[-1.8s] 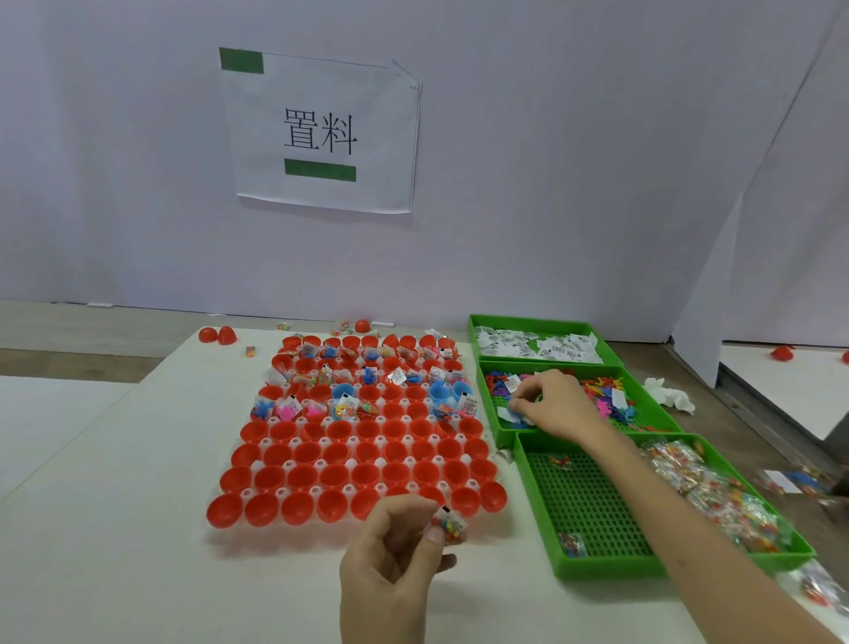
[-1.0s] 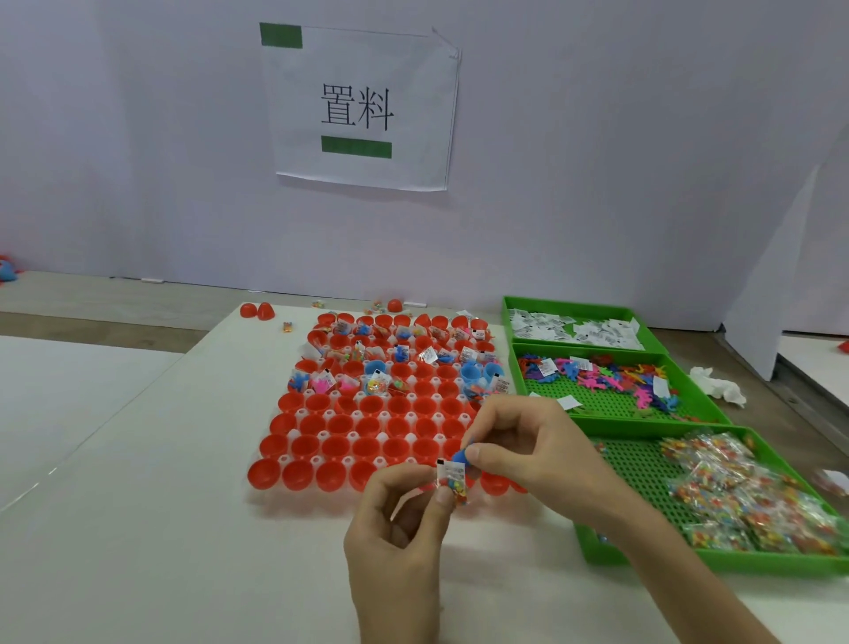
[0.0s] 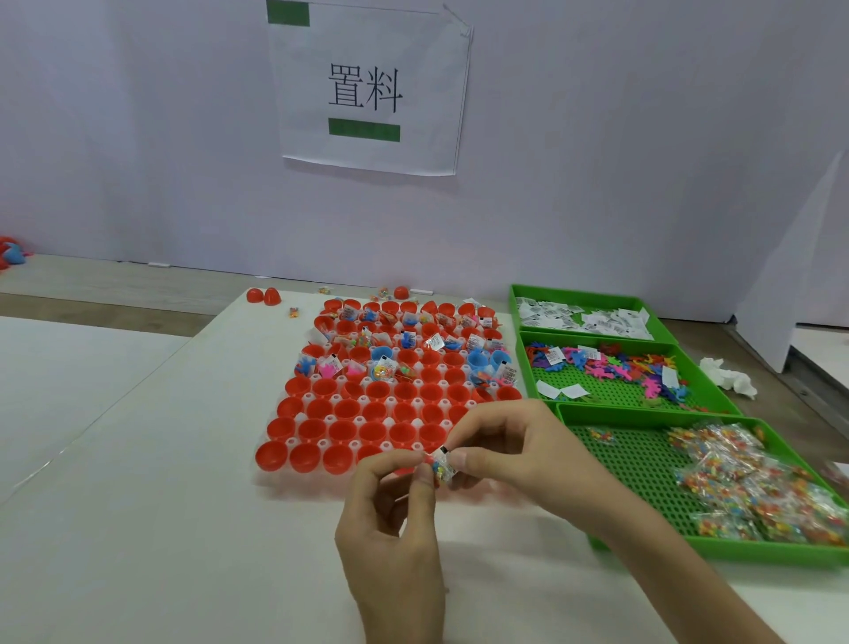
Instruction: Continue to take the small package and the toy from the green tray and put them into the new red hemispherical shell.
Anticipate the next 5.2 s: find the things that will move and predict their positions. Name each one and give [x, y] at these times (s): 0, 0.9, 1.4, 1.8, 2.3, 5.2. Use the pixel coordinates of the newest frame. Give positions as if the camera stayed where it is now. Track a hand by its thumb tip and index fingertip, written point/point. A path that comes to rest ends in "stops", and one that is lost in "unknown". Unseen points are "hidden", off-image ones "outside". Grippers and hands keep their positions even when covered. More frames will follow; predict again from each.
small clear packet with white label: [443, 466] [439, 466] [442, 462] [438, 461] [453, 359] [434, 370]
left hand: [430, 466]/[427, 458] [437, 461]/[433, 447] [443, 468]/[433, 448] [434, 469]/[432, 456] [461, 486]/[474, 475] unknown
right hand: [446, 457]/[444, 455] [453, 450]/[435, 448] [445, 477]/[438, 444] [432, 468]/[428, 446] [453, 354]/[445, 346] unknown

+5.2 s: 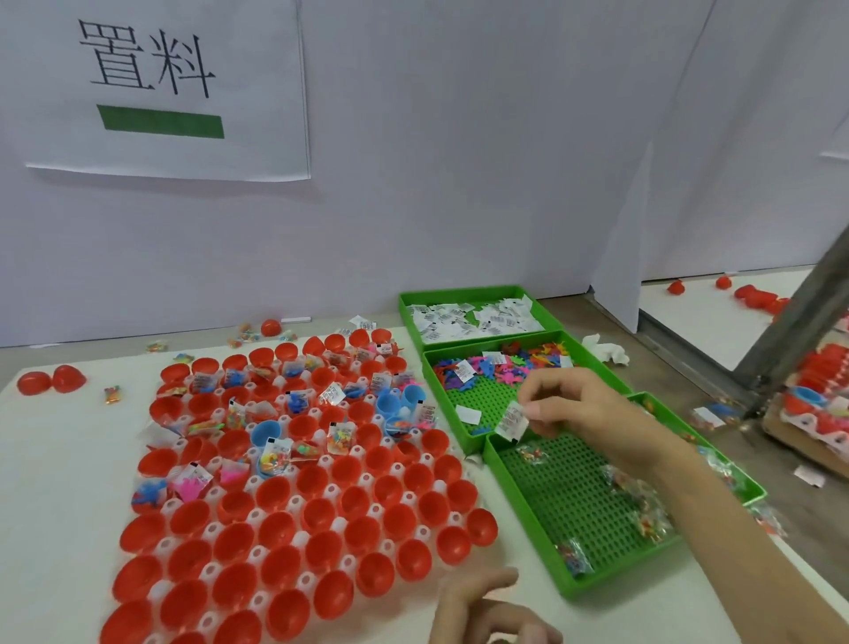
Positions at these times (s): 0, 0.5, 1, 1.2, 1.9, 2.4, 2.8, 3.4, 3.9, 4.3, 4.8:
white paper slip: hidden [557, 522] [528, 556] [530, 551] [540, 527] [516, 503] [509, 498] [530, 506] [532, 509] [534, 512] [537, 515]
small clear packet of colorful pieces: [532, 454] [533, 453] [535, 453] [535, 452] [544, 443] [534, 464] [546, 484] [521, 514] [575, 572] [568, 558] [534, 524]
pink plastic toy: hidden hidden hidden hidden hidden hidden hidden hidden [533, 375] [510, 367] [524, 470]

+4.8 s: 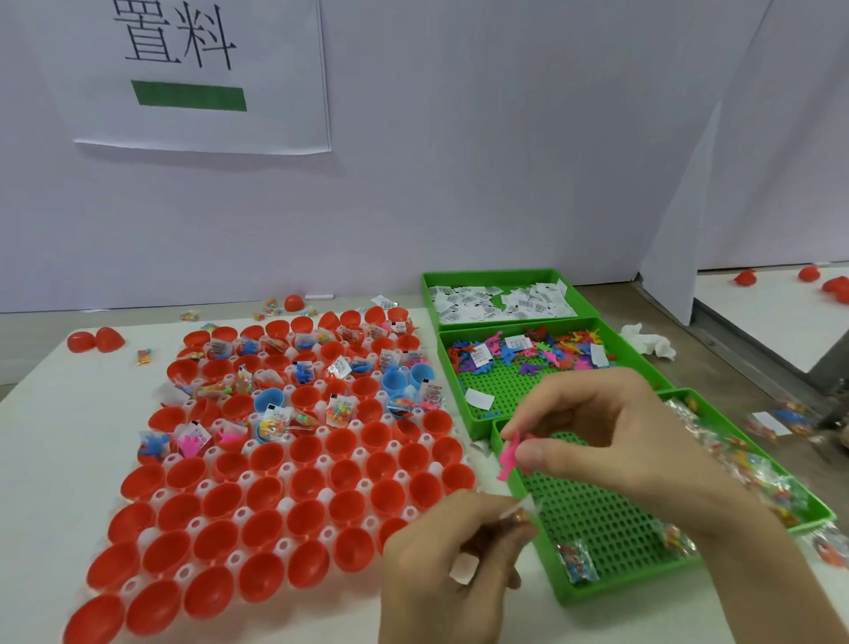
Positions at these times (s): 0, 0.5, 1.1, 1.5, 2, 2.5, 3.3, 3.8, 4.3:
white paper slip: [523, 507] [521, 506] [527, 517] [511, 484] [521, 494] hidden hidden hidden hidden
small clear packet of colorful pieces: [519, 517] [521, 513] [527, 523] [511, 494] [521, 501] hidden hidden hidden [369, 408]
pink plastic toy: [509, 454] [505, 488] [533, 500] [526, 467] [529, 476] hidden hidden hidden hidden
left hand: [532, 526]/[536, 515] [539, 540]/[509, 464] [554, 545]/[522, 503] [529, 512]/[515, 496] [529, 532]/[515, 530] unknown
right hand: [510, 456]/[508, 440] [505, 475]/[496, 471] [522, 537]/[516, 506] [519, 488]/[505, 461] [518, 509]/[510, 487] unknown

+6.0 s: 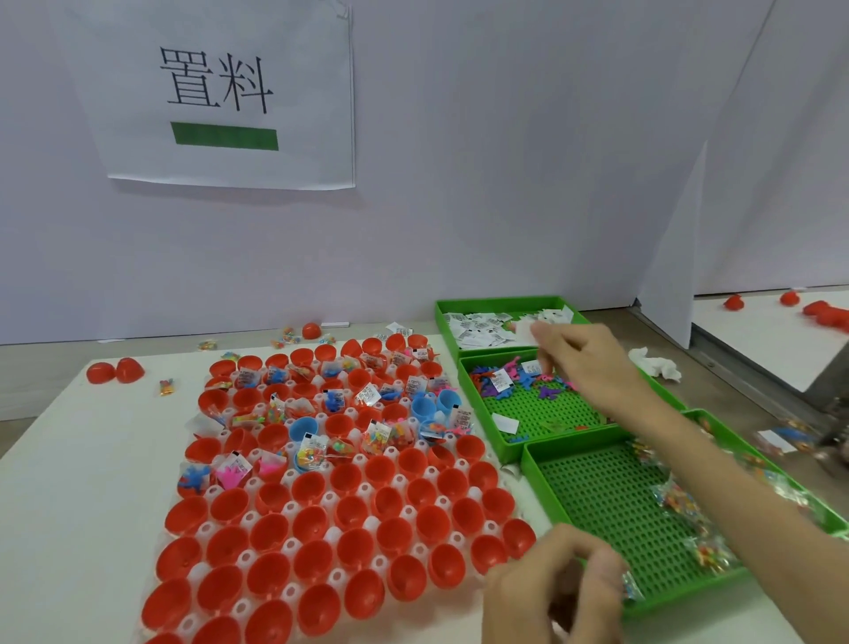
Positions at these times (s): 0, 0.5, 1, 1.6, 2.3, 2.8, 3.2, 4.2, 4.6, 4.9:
white paper slip: [528, 331] hidden hidden [649, 604] [635, 590] [626, 576] [573, 521] [530, 499] [600, 541] [618, 561]
red-orange plastic toy: hidden hidden hidden hidden [564, 400] [589, 389] [580, 452] [611, 525] [626, 560] [643, 581]
small clear packet of blue and red pieces: [629, 586] [629, 586] [629, 586] [629, 586] [629, 586] [629, 586] [629, 586] [629, 586] [629, 586] [626, 555]

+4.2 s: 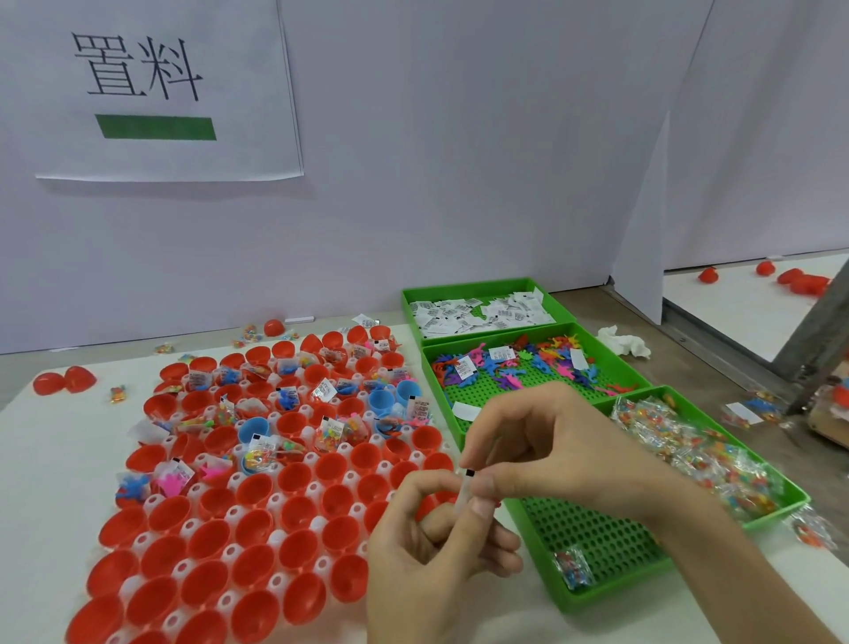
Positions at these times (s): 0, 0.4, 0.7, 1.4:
white paper slip: [467, 491] [536, 531] [556, 550] [497, 497]
red-orange plastic toy: [547, 514] [560, 550] [578, 570] [515, 528]
small clear packet of blue and red pieces: [573, 567] [573, 567] [569, 539] [557, 460]
left hand: [509, 510]/[483, 501] [563, 555]/[536, 542] [572, 564]/[556, 552] [527, 540]/[523, 509]
right hand: [465, 485]/[463, 460] [538, 494]/[532, 473] [557, 570]/[555, 560] [547, 458]/[549, 426]

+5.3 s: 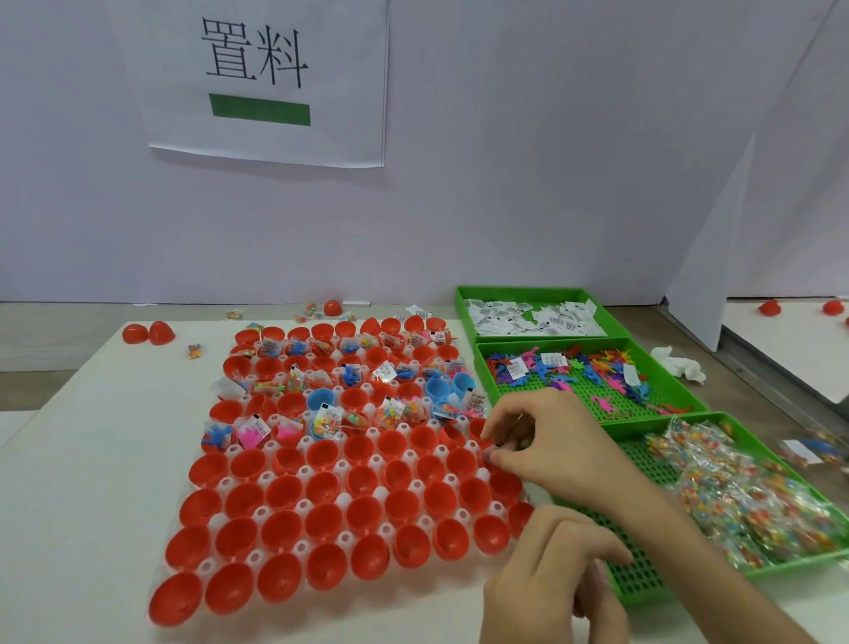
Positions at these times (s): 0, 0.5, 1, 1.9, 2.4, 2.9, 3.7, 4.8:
white paper slip: hidden hidden hidden hidden [602, 564] [622, 566] [613, 529] [573, 516]
small clear packet of orange pieces: hidden hidden hidden hidden hidden [711, 551] [609, 528] [555, 486]
pink plastic toy: [604, 405] [604, 405] [604, 405] [604, 405] [604, 405] [604, 405] [604, 405] [610, 464]

